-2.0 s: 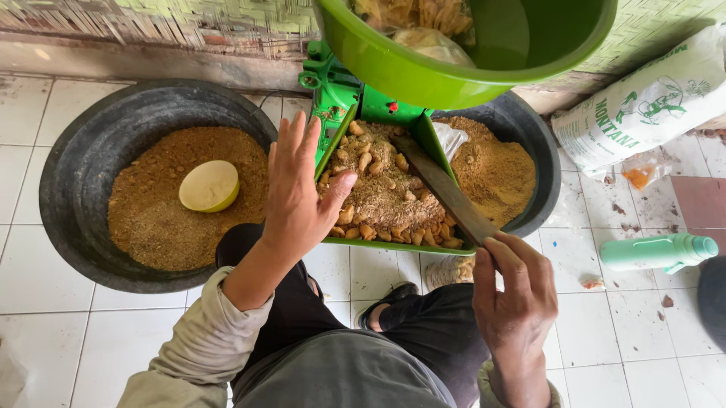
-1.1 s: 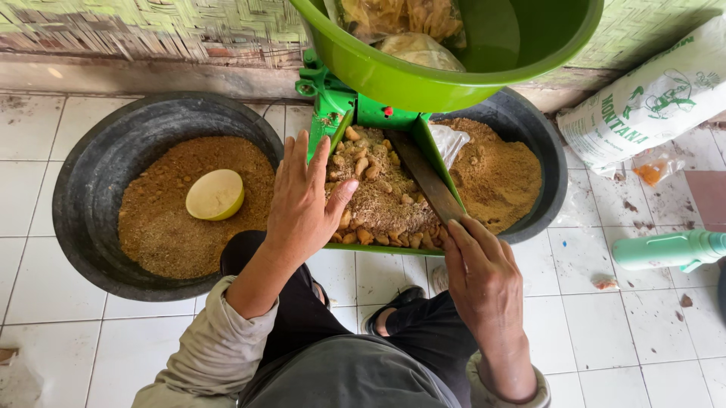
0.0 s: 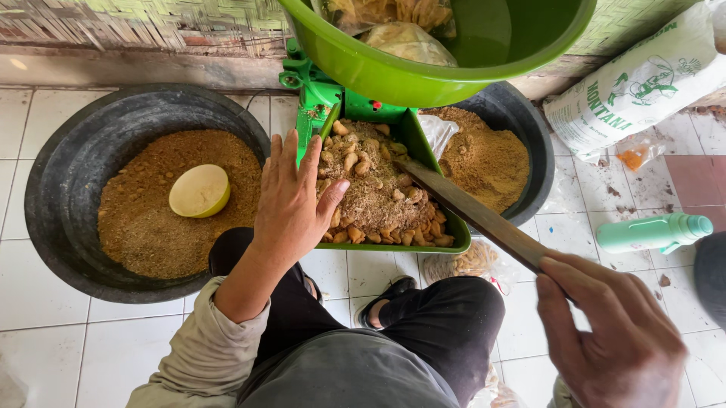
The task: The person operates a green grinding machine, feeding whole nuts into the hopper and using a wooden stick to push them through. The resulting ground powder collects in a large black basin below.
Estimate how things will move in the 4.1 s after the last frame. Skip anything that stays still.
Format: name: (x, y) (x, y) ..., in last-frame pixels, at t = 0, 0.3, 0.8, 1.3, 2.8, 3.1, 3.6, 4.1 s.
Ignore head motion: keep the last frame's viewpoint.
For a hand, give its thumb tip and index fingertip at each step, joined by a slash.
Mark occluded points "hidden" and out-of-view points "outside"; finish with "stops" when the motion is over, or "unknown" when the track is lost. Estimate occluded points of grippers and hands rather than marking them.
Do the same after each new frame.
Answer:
flat wooden stick: (476, 215) (456, 203) (436, 187) (437, 186) (429, 178) (436, 184) (450, 197) (432, 182)
right hand: (533, 270)/(544, 256) (497, 257)/(506, 242) (474, 260)/(480, 246) (471, 256)/(479, 242) (445, 236)/(451, 221) (462, 248)/(473, 235) (487, 262)/(498, 250) (453, 239)/(459, 226)

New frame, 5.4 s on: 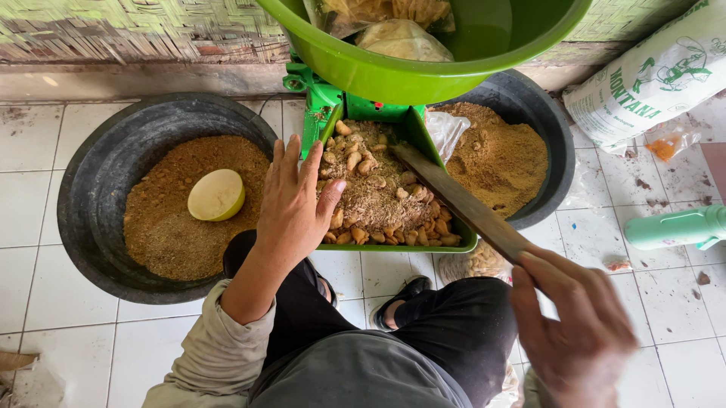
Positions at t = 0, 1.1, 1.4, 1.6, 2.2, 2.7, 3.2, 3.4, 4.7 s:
flat wooden stick: (465, 206) (423, 177) (422, 175) (424, 176) (452, 192) (522, 231) (464, 199) (451, 194) (423, 176)
right hand: (518, 274)/(530, 264) (442, 229)/(448, 215) (440, 226)/(445, 210) (443, 232)/(448, 216) (506, 254)/(517, 247) (608, 296)/(623, 289) (529, 253)/(541, 242) (500, 253)/(511, 243) (446, 234)/(449, 218)

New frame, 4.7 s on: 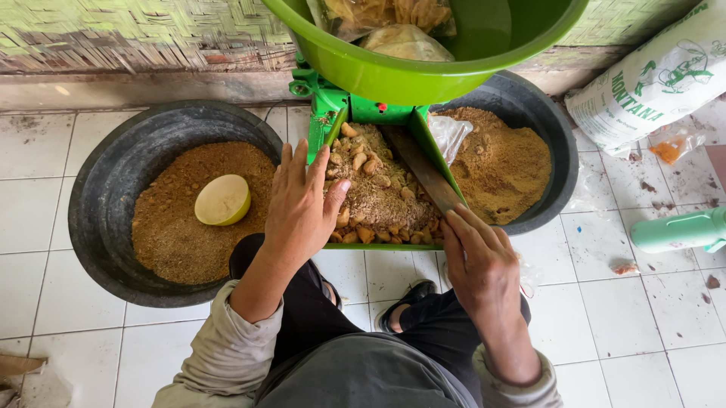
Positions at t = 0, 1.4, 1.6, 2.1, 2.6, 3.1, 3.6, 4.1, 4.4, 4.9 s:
flat wooden stick: (427, 173) (451, 194) (455, 198) (448, 169) (434, 171) (468, 198) (447, 186) (432, 177) (428, 176) (421, 174)
right hand: (450, 231)/(453, 215) (489, 248)/(497, 237) (496, 254)/(509, 245) (484, 205)/(495, 196) (465, 228)/(474, 218) (519, 253)/(531, 244) (494, 243)/(503, 235) (462, 239)/(470, 228) (454, 244)/(462, 230) (437, 233)/(442, 215)

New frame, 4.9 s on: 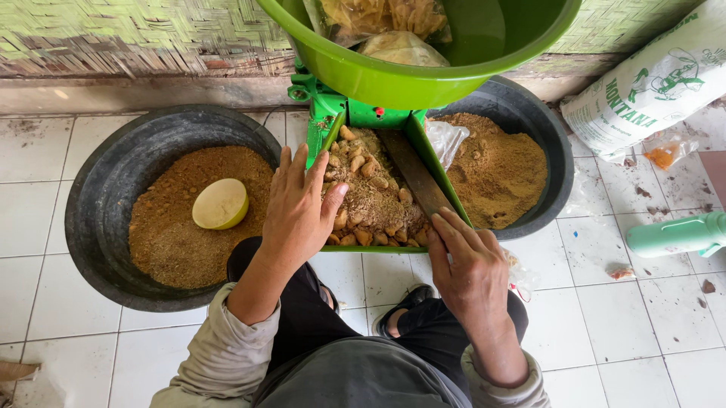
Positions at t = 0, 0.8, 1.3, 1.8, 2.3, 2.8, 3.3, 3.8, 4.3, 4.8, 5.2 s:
flat wooden stick: (416, 177) (436, 187) (456, 208) (522, 206) (517, 194) (471, 229) (473, 228) (474, 228) (469, 228) stops
left hand: (345, 190)/(321, 151) (344, 191)/(321, 152) (344, 191)/(321, 153) (342, 190)/(319, 153) (337, 185)/(321, 151) (332, 181)/(317, 151) (322, 175)/(308, 157) (322, 175)/(307, 157) (327, 178)/(314, 161) (333, 178)/(320, 162) (357, 207)/(346, 200)
right hand: (433, 234)/(437, 217) (480, 256)/(484, 237) (511, 272)/(517, 259) (636, 298)/(633, 288) (538, 238)/(534, 235) (491, 245)/(489, 247) (488, 243)/(485, 244) (486, 244)/(485, 244) (484, 245)/(483, 242) (482, 248)/(479, 244) (480, 250)/(479, 245)

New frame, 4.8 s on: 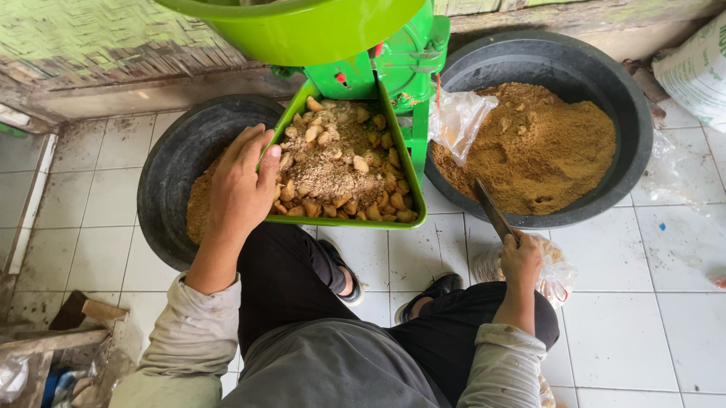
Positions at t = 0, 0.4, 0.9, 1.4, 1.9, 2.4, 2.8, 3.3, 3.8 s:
left hand: (276, 148)/(269, 132) (290, 174)/(292, 170) (329, 204)/(322, 190) (358, 218)/(349, 189) (366, 222)/(352, 204) (385, 200)/(384, 190) (402, 207)/(398, 185) (282, 166)/(281, 171) (265, 173)/(263, 156)
right hand: (510, 235)/(511, 230) (509, 237)/(511, 231) (509, 238)/(511, 232) (509, 238)/(511, 232) (511, 237)/(512, 232) (511, 237)/(513, 232) (513, 236)/(514, 230) (527, 232)/(526, 230) (533, 234)/(532, 234)

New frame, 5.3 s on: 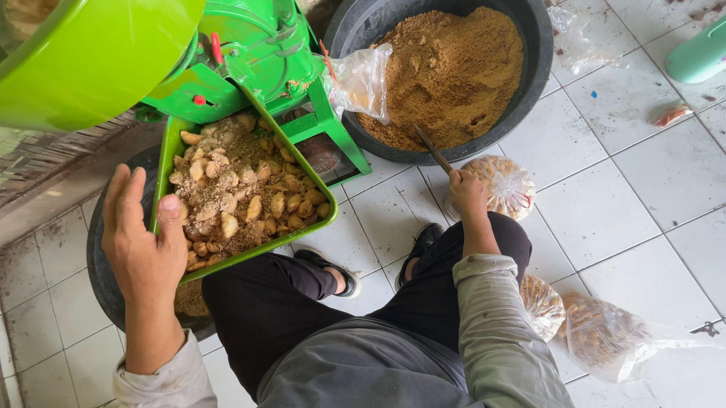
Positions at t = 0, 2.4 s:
flat wooden stick: (434, 152) (381, 100)
right hand: (453, 168)/(454, 172) (408, 88)/(407, 98)

